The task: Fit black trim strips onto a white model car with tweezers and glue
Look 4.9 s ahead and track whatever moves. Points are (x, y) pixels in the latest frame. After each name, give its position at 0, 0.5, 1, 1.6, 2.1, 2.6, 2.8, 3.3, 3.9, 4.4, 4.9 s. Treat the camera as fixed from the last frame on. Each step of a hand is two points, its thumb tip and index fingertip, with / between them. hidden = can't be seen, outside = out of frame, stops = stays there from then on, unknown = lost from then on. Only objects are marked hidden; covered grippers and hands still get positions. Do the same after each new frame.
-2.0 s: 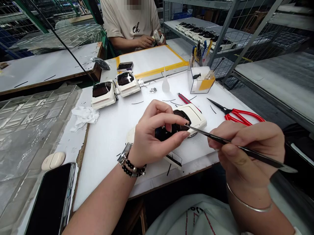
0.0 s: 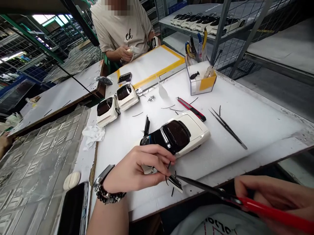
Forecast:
red-handled scissors: (242, 154) (236, 191) (235, 191) (234, 189) (232, 192) (263, 124) (244, 122) (243, 124) (242, 127) stops
translucent glue bottle: (163, 91) (163, 91) (163, 91) (163, 91) (163, 91) (163, 91) (163, 91) (159, 88) (253, 147) (200, 154) (196, 161)
left hand: (166, 178)/(171, 180) (167, 178)/(174, 179) (167, 178)/(173, 181) (166, 178)/(173, 180) (167, 176)/(174, 180) (166, 218)/(165, 202) (168, 234)/(166, 204) (159, 190)/(154, 198) (148, 143)/(144, 174) (149, 142)/(146, 172) (153, 140)/(144, 172)

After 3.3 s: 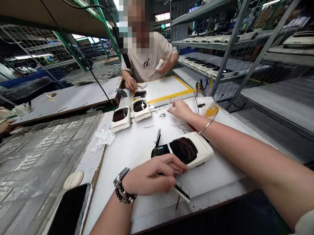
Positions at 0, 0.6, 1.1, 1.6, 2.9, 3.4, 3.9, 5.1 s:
black metal tweezers: (225, 149) (225, 149) (225, 149) (225, 149) (225, 149) (225, 149) (225, 149) (217, 185)
translucent glue bottle: (172, 108) (247, 163) (207, 167) (203, 172) (226, 174) (182, 114) (176, 115) (176, 115)
left hand: (180, 185)/(170, 197) (171, 149)/(164, 174) (172, 148)/(165, 173) (172, 148)/(163, 173) (172, 148)/(181, 165) (178, 165)/(180, 181) (179, 178)/(162, 183) (177, 180)/(164, 186)
right hand: (168, 110)/(172, 108) (244, 167)/(246, 162) (193, 165)/(204, 171) (188, 169)/(199, 176) (217, 170)/(228, 175) (181, 120)/(183, 112) (205, 127)/(199, 124) (203, 178)/(209, 182)

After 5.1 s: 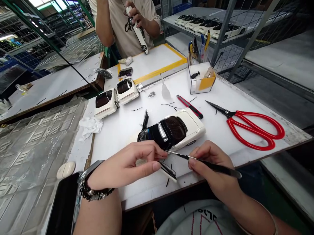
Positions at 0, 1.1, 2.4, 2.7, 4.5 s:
black metal tweezers: (206, 164) (198, 171) (180, 143) (181, 135) (260, 191)
thin black pick stick: hidden (214, 62) (214, 62) (214, 62) (202, 164)
left hand: (160, 164)/(147, 172) (182, 181)/(168, 155) (164, 193)/(166, 166) (162, 187)/(166, 166) (147, 136)/(148, 134)
right hand: (192, 158)/(198, 161) (186, 167)/(192, 170) (175, 146)/(177, 150) (170, 142)/(176, 145) (203, 164)/(223, 182)

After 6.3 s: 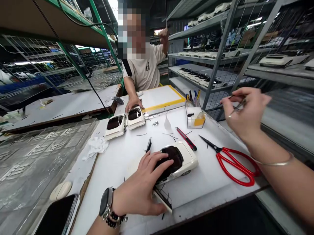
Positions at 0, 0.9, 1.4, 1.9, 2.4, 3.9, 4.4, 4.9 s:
black metal tweezers: (239, 106) (198, 153) (159, 199) (159, 211) (161, 211) (167, 205) (164, 207) (163, 207)
thin black pick stick: (227, 101) (204, 110) (204, 110) (204, 110) (204, 110) (204, 110) (204, 110) hidden
left hand: (163, 211)/(173, 163) (167, 177)/(170, 165) (162, 184)/(166, 194) (175, 202)/(167, 208) (176, 205)/(170, 208) (178, 207)/(168, 210) (180, 210)/(168, 211) (183, 211)/(165, 206)

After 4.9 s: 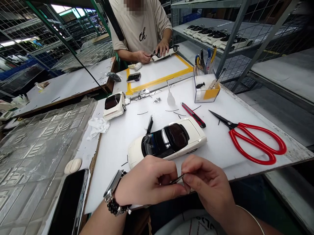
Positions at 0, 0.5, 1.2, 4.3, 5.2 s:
white model car with black roof: (167, 142) (167, 142) (167, 142) (162, 163) (150, 150)
left hand: (186, 190)/(167, 186) (187, 193)/(170, 186) (186, 194)/(167, 187) (159, 188)/(175, 177) (151, 183)/(126, 147)
right hand: (185, 176)/(188, 177) (200, 161)/(203, 163) (197, 165)/(199, 164) unknown

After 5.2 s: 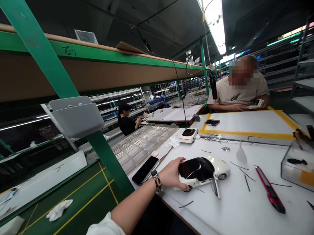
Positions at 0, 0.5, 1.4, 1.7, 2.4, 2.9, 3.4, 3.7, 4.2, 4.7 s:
white model car with black roof: (200, 172) (220, 171) (208, 161) (208, 161) (212, 165) stops
black metal tweezers: hidden hidden (220, 170) (214, 155) (217, 158) (215, 156) (221, 156) (229, 145) (226, 141) (225, 142)
left hand: (190, 191)/(186, 159) (195, 173)/(207, 153) (193, 160)/(197, 148) (194, 154)/(197, 148) (193, 154)/(197, 150) (195, 156)/(198, 151) (202, 163)/(204, 162) (202, 161)/(203, 163) (195, 153)/(196, 154) (195, 152)/(195, 154)

